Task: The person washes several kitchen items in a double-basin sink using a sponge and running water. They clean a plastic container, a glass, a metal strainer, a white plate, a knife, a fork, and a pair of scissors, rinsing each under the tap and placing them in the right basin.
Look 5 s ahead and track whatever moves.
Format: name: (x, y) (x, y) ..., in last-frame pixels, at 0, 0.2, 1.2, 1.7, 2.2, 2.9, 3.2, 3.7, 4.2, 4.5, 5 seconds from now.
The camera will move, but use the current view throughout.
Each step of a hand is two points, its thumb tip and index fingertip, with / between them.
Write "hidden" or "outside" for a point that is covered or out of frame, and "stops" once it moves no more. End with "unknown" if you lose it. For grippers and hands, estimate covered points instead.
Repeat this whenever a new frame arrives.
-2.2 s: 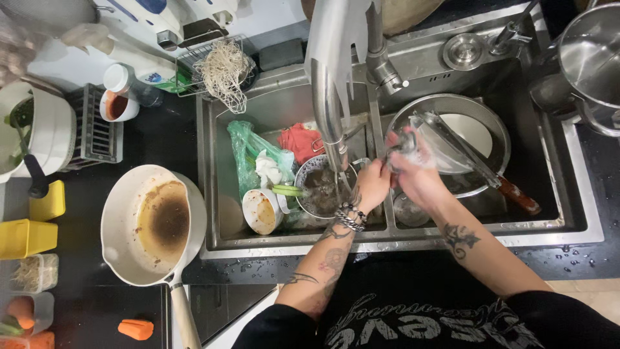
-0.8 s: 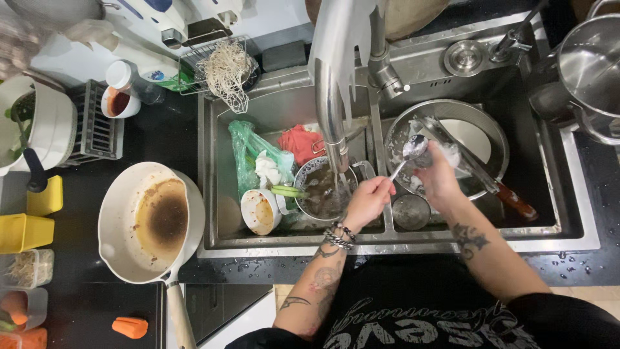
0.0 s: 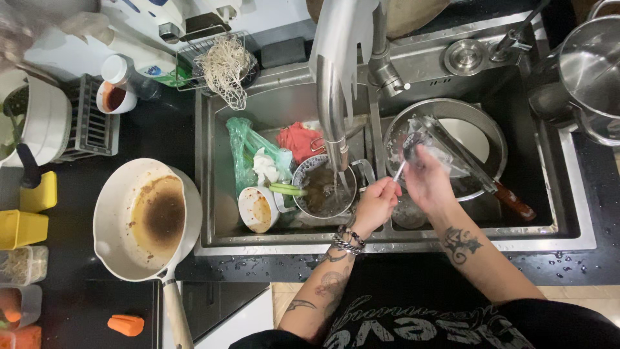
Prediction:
soapy grey mesh sponge: (418, 150) (428, 156) (422, 178) (441, 149) (413, 168) (409, 182) (413, 188) (450, 219) (444, 209) (436, 204) (409, 187)
metal spoon: (403, 165) (400, 173) (396, 191) (406, 169) (424, 137) hidden hidden hidden hidden hidden hidden
metal kitchen scissors: (320, 144) (320, 144) (320, 144) (320, 144) (320, 144) (320, 144) (320, 144) (320, 139) (320, 134) (312, 130) (312, 166)
left hand: (394, 184)/(399, 195) (394, 184)/(396, 196) (378, 196)/(378, 197) (387, 176)/(386, 188) (399, 177)/(395, 180) (358, 183)/(358, 184) (320, 154)/(318, 153) (336, 145)/(321, 143) (327, 140)/(319, 134) (319, 139)/(314, 134) (324, 169)/(328, 164)
right hand: (422, 147)/(416, 143) (413, 149)/(406, 148) (422, 187)/(410, 174) (435, 143)/(434, 142) (415, 169)/(400, 165) (402, 175)/(396, 179) (408, 180)/(405, 180) (454, 206)/(448, 203) (441, 198)/(439, 189) (442, 193)/(434, 191) (414, 173)/(409, 172)

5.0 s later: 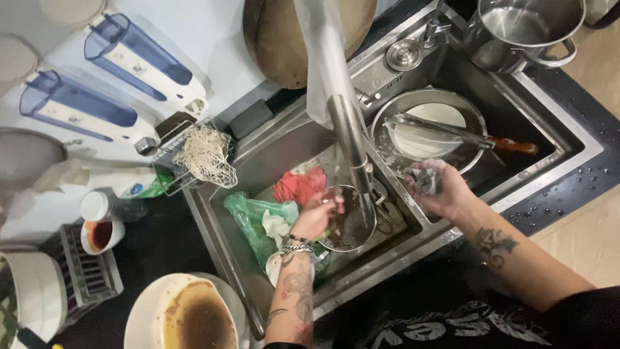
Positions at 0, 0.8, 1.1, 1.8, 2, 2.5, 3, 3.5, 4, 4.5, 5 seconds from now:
soapy grey mesh sponge: (425, 177) (419, 158) (411, 161) (422, 142) (427, 147) (415, 148) (410, 156) (436, 109) (415, 170) (443, 134) (438, 154)
metal kitchen scissors: (332, 202) (414, 184) (419, 180) (427, 164) (437, 152) (420, 157) (423, 162) (423, 171) (393, 146) (416, 143) (405, 147)
left hand: (337, 201)/(339, 195) (429, 211)/(392, 180) (428, 212)/(390, 178) (423, 192)/(419, 186) (387, 176)/(430, 177) (372, 180)/(428, 182) (373, 180)/(431, 184) (401, 191)/(428, 195) (373, 163)/(405, 152) (390, 152)/(417, 164) (420, 149)/(399, 156)
right hand: (423, 163)/(417, 165) (425, 149)/(406, 148) (401, 153)/(388, 149) (425, 127)/(405, 130) (429, 140)/(393, 146) (413, 134)/(390, 145) (403, 152)/(381, 154) (419, 105)/(414, 107) (407, 181)/(394, 157) (438, 126)/(428, 124) (429, 150)/(419, 151)

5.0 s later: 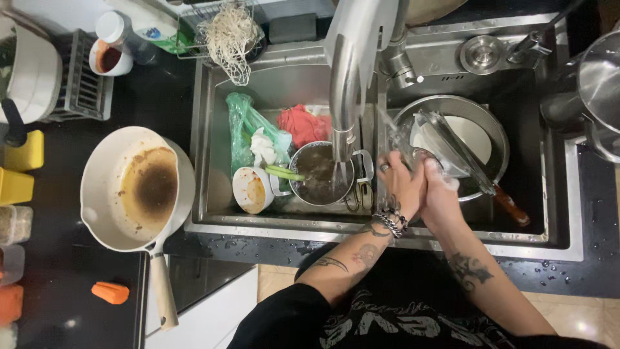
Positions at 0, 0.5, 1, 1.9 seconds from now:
soapy grey mesh sponge: (436, 172) (453, 170) (461, 166) (471, 184)
metal kitchen scissors: (402, 143) (429, 158) (422, 176) (422, 176)
left hand: (424, 157)/(401, 151) (434, 172)/(418, 156) (367, 198)/(360, 205) (377, 200)/(364, 215)
right hand: (431, 163)/(422, 158) (446, 162)/(444, 156) (444, 161)/(454, 163) (500, 170)/(454, 178)

